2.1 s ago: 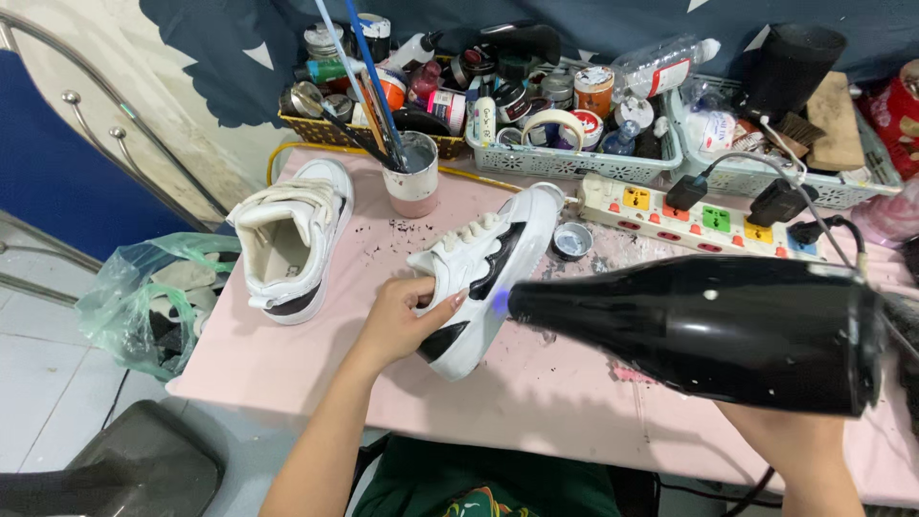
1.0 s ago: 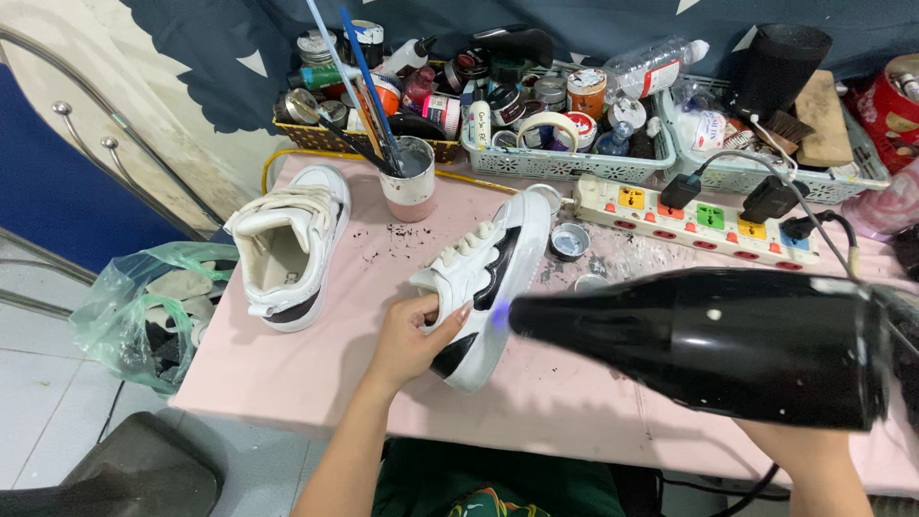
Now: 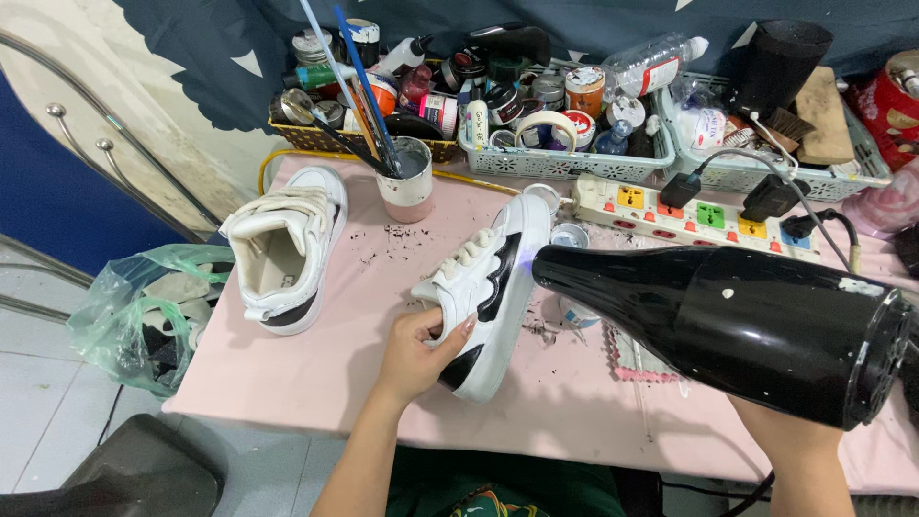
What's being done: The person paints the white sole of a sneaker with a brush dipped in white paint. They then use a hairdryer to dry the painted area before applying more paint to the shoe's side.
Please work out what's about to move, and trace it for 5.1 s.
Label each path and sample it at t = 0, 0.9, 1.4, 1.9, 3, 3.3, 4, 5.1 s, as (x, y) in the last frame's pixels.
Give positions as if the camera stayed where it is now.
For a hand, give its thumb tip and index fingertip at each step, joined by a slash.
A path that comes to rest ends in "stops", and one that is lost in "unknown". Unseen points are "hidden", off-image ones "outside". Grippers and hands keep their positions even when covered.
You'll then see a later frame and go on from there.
white sneaker with black wavy side stripe: (485, 292) (477, 289) (474, 285) (476, 287) (468, 279) stops
black hairdryer: (747, 323) (726, 310) (724, 310) (719, 278) (708, 336) (731, 309) (700, 313) (699, 252)
right hand: (711, 358)/(745, 328) (710, 362)/(739, 330) (704, 353)/(745, 311) (692, 324)/(727, 293) (711, 380)/(736, 337) (702, 353)/(742, 320) (697, 361)/(724, 318) (680, 309)/(707, 281)

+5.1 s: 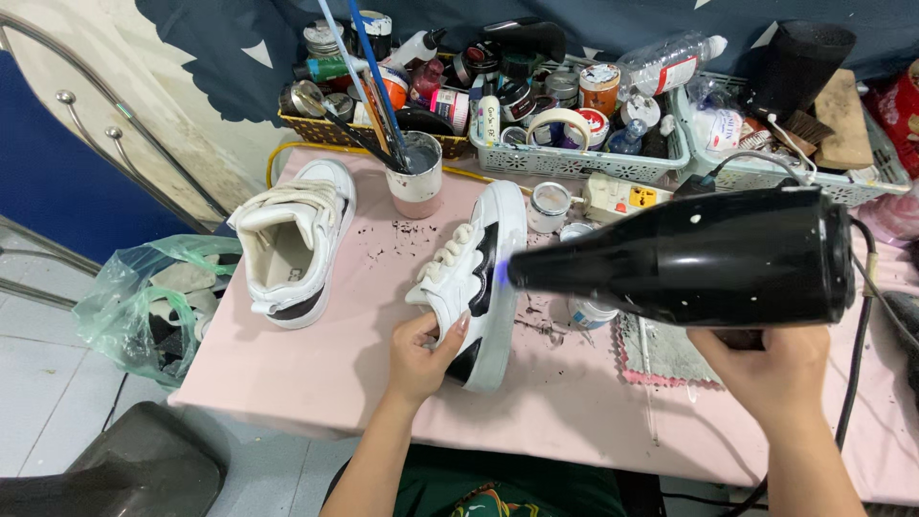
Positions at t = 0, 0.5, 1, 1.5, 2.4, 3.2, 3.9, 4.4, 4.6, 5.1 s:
white sneaker with black wavy side stripe: (475, 283) (475, 284) (476, 282) (476, 285) (480, 283) (487, 298) stops
black hairdryer: (711, 261) (699, 267) (688, 318) (723, 302) (725, 342) (736, 307) (732, 321) (737, 286) (718, 285) (699, 330)
left hand: (462, 323)/(467, 319) (462, 325)/(467, 319) (463, 323)/(468, 320) (462, 326)/(468, 322) (476, 328)/(478, 324) (480, 338)/(484, 332) (481, 333)/(485, 327) stops
right hand: (690, 319)/(718, 292) (686, 319)/(716, 290) (690, 370)/(711, 333) (702, 347)/(740, 308) (722, 392)/(752, 347) (723, 369)/(745, 338) (732, 372)/(752, 339) (715, 338)/(749, 306) (709, 334)/(740, 305) (717, 387)/(731, 346)

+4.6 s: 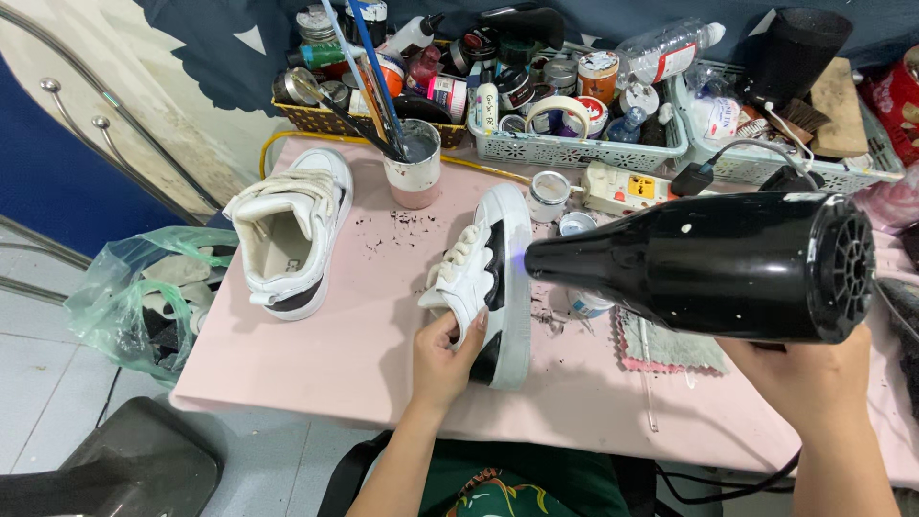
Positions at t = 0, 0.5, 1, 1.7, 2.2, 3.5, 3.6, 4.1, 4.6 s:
white sneaker with black wavy side stripe: (484, 283) (484, 283) (485, 285) (485, 282) (488, 281) (495, 263) stops
black hairdryer: (721, 264) (703, 310) (733, 281) (743, 250) (772, 254) (752, 264) stops
thin clear-handled paintbrush: (648, 363) (648, 363) (648, 363) (648, 363) (648, 363) (727, 292) (732, 285) (741, 226) (667, 241)
left hand: (483, 317)/(486, 312) (482, 317)/(487, 308) (483, 316)/(487, 314) (482, 317)/(486, 315) (486, 315)/(491, 317) (493, 301)/(500, 309) (492, 302)/(499, 309) (488, 301)/(496, 297) (489, 301)/(497, 292)
right hand: (710, 315)/(741, 285) (717, 367)/(732, 326) (718, 331)/(753, 298) (729, 318)/(758, 298) (745, 305)/(763, 306) (709, 344)/(696, 323) (708, 340)/(700, 314) (725, 282)/(724, 282) (628, 276)/(638, 280)

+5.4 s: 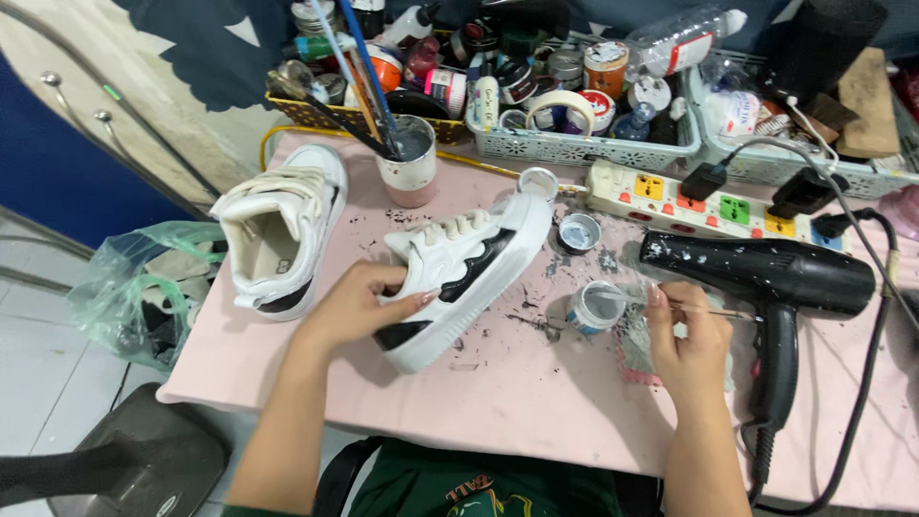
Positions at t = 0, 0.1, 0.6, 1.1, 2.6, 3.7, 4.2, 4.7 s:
white sneaker with black wavy side stripe: (462, 276) (454, 281) (446, 274) stops
thin clear-handled paintbrush: (682, 307) (673, 304) (684, 305) (697, 314) (603, 307) (608, 328) (605, 325) (603, 336)
left hand: (425, 303)/(426, 297) (419, 303)/(412, 302) (417, 265)/(381, 286) (412, 272)/(385, 269) (414, 279)/(395, 270) (415, 280)/(389, 274) stops
right hand: (651, 292)/(659, 296) (654, 292)/(657, 296) (665, 288)/(668, 306) (690, 295)/(680, 307) (591, 294)/(591, 309) (595, 307)/(592, 319) (597, 306)/(594, 320) (589, 315)/(590, 318)

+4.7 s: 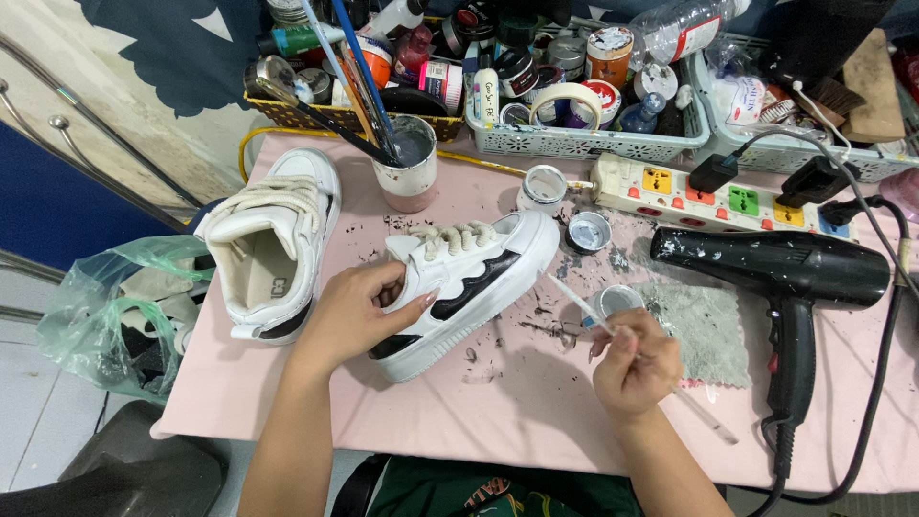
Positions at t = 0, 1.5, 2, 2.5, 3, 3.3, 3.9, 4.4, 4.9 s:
thin clear-handled paintbrush: (639, 356) (635, 336) (638, 321) (641, 335) (662, 321) (600, 352) (640, 336) (660, 301) (666, 290)
right hand: (620, 331)/(619, 333) (607, 305)/(623, 319) (619, 295)/(626, 310) (612, 306)/(624, 323) (637, 292)/(636, 308) (594, 337)/(600, 348) (624, 321)/(625, 332) (642, 286)/(643, 299) (637, 270)/(638, 287)

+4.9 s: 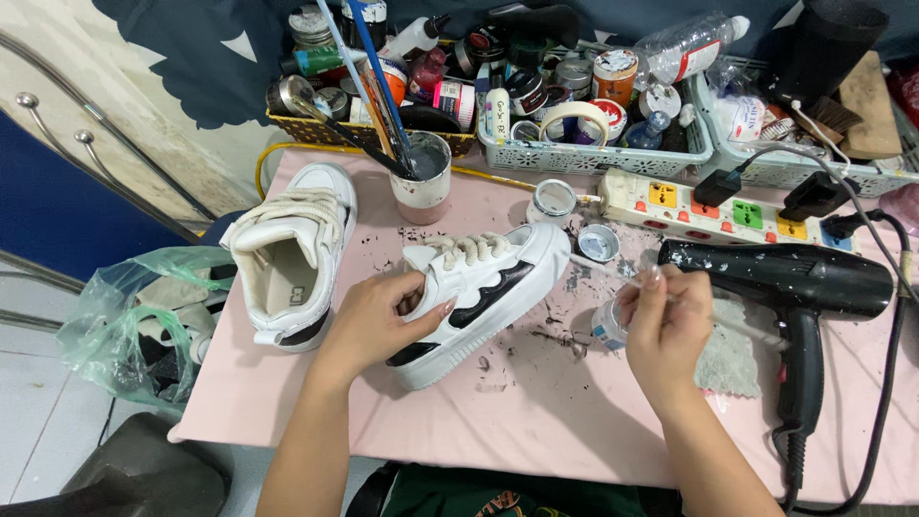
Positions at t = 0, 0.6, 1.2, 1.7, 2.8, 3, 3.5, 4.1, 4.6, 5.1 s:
white sneaker with black wavy side stripe: (480, 299) (478, 299) (478, 297) (477, 282) (484, 284) (483, 286) (480, 283) (465, 282) (467, 282) (477, 291)
thin clear-handled paintbrush: (675, 299) (663, 339) (683, 362) (725, 329) (678, 339) (675, 343) (716, 341) (767, 352) (763, 350) (766, 343)
small open paint jar with blue label: (610, 323) (610, 323) (610, 323) (610, 323) (625, 334) (623, 338) (626, 336) (621, 285) stops
left hand: (449, 309)/(418, 305) (447, 310)/(413, 307) (446, 307)/(411, 306) (440, 298)/(420, 293) (445, 302)/(429, 291) (446, 302)/(429, 292) (440, 297)/(428, 281) (407, 285)/(403, 263) (414, 273)/(409, 257) (425, 276)/(417, 265)
right hand: (646, 279)/(648, 295) (640, 304)/(643, 322) (658, 330)/(658, 342) (701, 311)/(706, 316) (654, 330)/(669, 337) (653, 331)/(672, 341) (677, 322)/(692, 327) (743, 333)/(749, 339) (742, 327)/(739, 334) (766, 324)/(761, 339)

